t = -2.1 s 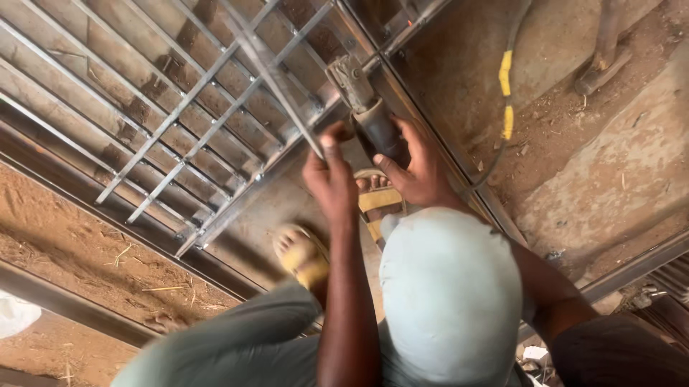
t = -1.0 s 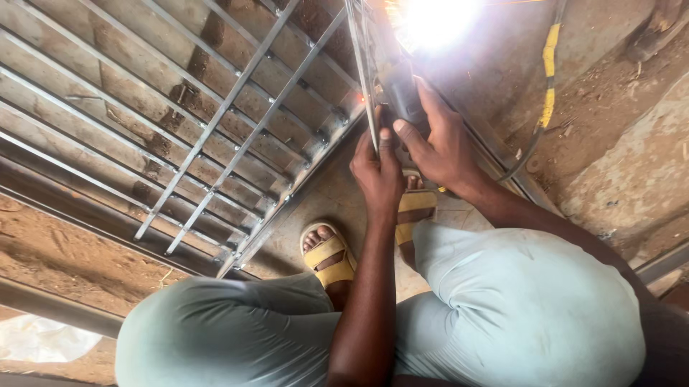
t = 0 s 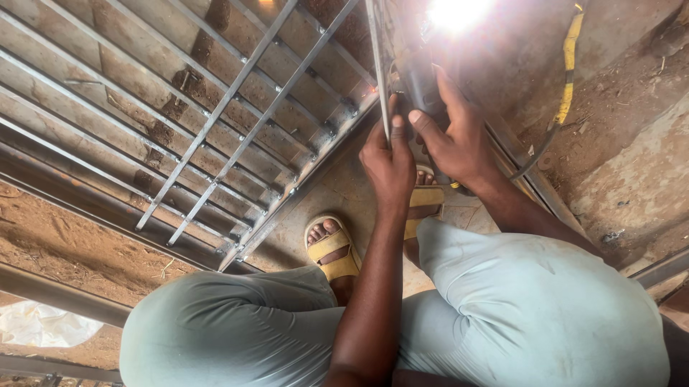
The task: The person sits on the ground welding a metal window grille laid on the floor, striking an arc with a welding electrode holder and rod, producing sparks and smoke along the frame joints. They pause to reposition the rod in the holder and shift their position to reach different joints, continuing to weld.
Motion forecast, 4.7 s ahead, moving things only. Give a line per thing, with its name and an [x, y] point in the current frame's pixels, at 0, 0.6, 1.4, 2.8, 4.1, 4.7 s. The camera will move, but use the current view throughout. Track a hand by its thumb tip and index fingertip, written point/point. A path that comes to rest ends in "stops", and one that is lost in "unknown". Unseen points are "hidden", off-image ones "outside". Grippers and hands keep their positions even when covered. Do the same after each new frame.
black welding electrode holder: [422, 82] [428, 88] [432, 84] [437, 84] [438, 82] [450, 70]
bunch of thin grey welding rods: [382, 84] [387, 83] [394, 83] [393, 81] [396, 81] [404, 77]
left hand: [399, 117]/[392, 96] [402, 117]/[396, 97] [408, 118]/[401, 98] [407, 116]/[403, 95] [411, 115]/[406, 97] [420, 107]/[413, 88]
right hand: [414, 114]/[434, 68] [420, 117]/[439, 72] [423, 114]/[443, 66] [427, 112]/[443, 66] [430, 110]/[447, 62] [444, 105]/[457, 50]

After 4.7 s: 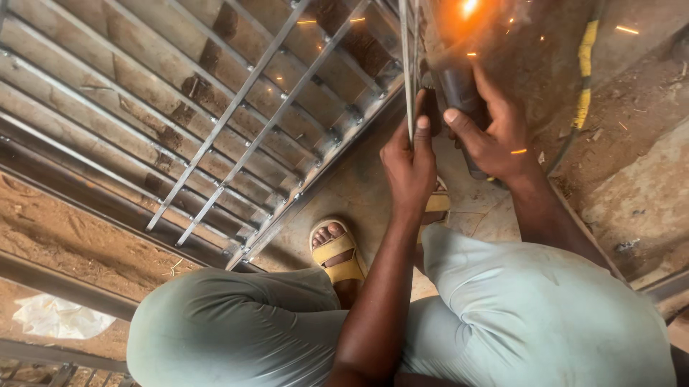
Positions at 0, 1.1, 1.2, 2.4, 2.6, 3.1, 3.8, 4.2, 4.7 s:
black welding electrode holder: [458, 77] [485, 69] [486, 68] [486, 67] [485, 67] [505, 29] [521, 34] [523, 35] [527, 41]
bunch of thin grey welding rods: [410, 84] [448, 79] [449, 78] [451, 75] [451, 75] [452, 67] [447, 69] [445, 70] [458, 83]
left hand: [426, 114]/[420, 96] [456, 111]/[458, 90] [455, 112]/[455, 90] [457, 111]/[460, 89] [457, 114]/[457, 97] [462, 106]/[466, 85] [455, 111]/[459, 91] [453, 110]/[459, 92] [464, 121]/[471, 107]
right hand: [450, 113]/[465, 57] [472, 88]/[476, 60] [472, 87]/[480, 55] [471, 86]/[496, 35] [472, 87]/[496, 38] [492, 56]/outside [508, 41]/[512, 21] [514, 40]/[518, 15] [517, 38]/[516, 33]

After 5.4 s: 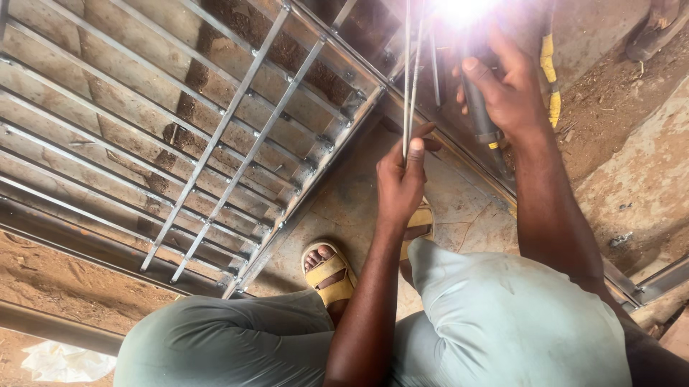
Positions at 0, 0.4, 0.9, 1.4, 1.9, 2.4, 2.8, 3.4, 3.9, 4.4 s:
black welding electrode holder: [474, 48] [472, 46] [472, 44] [474, 45] [489, 17] [498, 14] [505, 7] [495, 24] [496, 20] [492, 30]
bunch of thin grey welding rods: [410, 99] [410, 99] [407, 100] [408, 101] [401, 97] [398, 103] [396, 104] stops
left hand: [421, 137]/[431, 123] [421, 137]/[430, 124] [420, 137]/[430, 124] [420, 136]/[429, 123] [415, 138]/[425, 126] [412, 139]/[421, 128] [409, 139]/[419, 127] stops
right hand: [466, 61]/[469, 30] [466, 62]/[467, 32] [461, 62]/[479, 10] [467, 60]/[478, 16] [472, 34]/outside [491, 12]/outside [501, 7]/outside [497, 9]/[485, 10] [496, 13]/outside [487, 16]/[482, 6]

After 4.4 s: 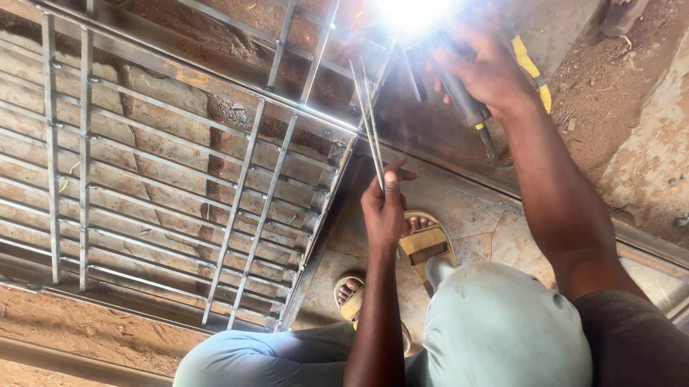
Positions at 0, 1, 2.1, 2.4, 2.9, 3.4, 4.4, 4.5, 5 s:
black welding electrode holder: [444, 59] [478, 46] [489, 37] [492, 28] [483, 17] outside [224, 377] outside outside
bunch of thin grey welding rods: [375, 144] [379, 140] [374, 134] [367, 133] [360, 115] [358, 60] outside outside outside
left hand: [393, 172]/[403, 160] [396, 169]/[408, 155] [393, 166]/[405, 150] [387, 161]/[401, 143] [384, 143]/[398, 122] [396, 101]/[408, 77] outside outside outside
right hand: [433, 52]/[430, 42] [483, 17]/[464, 16] [492, 2]/[475, 17] outside/[474, 11] outside/[465, 3] outside [262, 377]/[207, 373] outside outside

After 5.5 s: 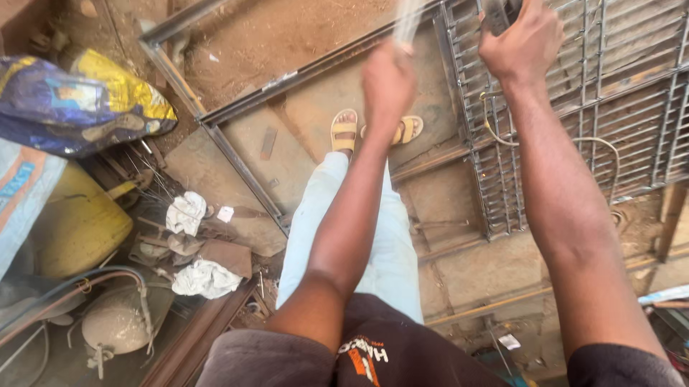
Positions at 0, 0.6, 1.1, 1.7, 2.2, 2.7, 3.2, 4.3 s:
black welding electrode holder: [500, 15] [452, 127] [480, 188] [502, 296] outside [514, 275] [496, 281] [463, 271]
bunch of thin grey welding rods: [405, 27] [342, 129] [401, 157] [518, 220] [517, 196] [502, 246] [470, 242] [452, 239]
left hand: [400, 48]/[400, 45] [343, 140]/[339, 143] [386, 163]/[384, 162] [514, 229]/[504, 226] [507, 214]/[500, 212] [498, 255]/[494, 256] [468, 254]/[462, 253] [451, 240]/[450, 236]
right hand: [489, 21]/[517, 1] [452, 147]/[443, 143] [466, 206]/[470, 198] [511, 305]/[498, 291] [508, 379]/[510, 377] [505, 274]/[512, 271] [499, 284]/[495, 271] [458, 280]/[456, 270]

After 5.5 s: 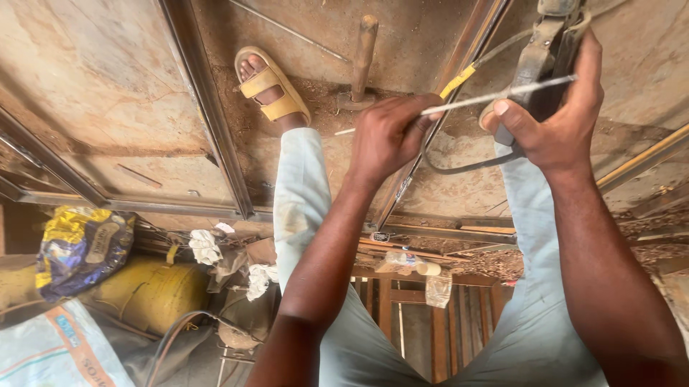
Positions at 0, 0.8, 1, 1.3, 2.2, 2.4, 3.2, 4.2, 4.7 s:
black welding electrode holder: [541, 67] [576, 41] [577, 47] [578, 53] [573, 59] [593, 60] [483, 97] [496, 98] [477, 104]
bunch of thin grey welding rods: [452, 105] [451, 94] [459, 96] [472, 109] [454, 102] [384, 83] [352, 85] [354, 89] [357, 101]
left hand: [437, 113]/[437, 101] [443, 104]/[442, 85] [447, 109]/[450, 88] [459, 121]/[463, 96] [437, 110]/[440, 85] [378, 83]/[381, 61] [372, 78]/[378, 61] [368, 88]/[373, 57] [376, 94]/[380, 82]
right hand: [504, 104]/[566, 30] [532, 75]/outside [537, 62]/outside [538, 71]/[578, 21] [587, 43]/[583, 7] [604, 66]/[578, 35] [472, 145]/[476, 98] [494, 137]/[485, 85] [472, 138]/[476, 106]

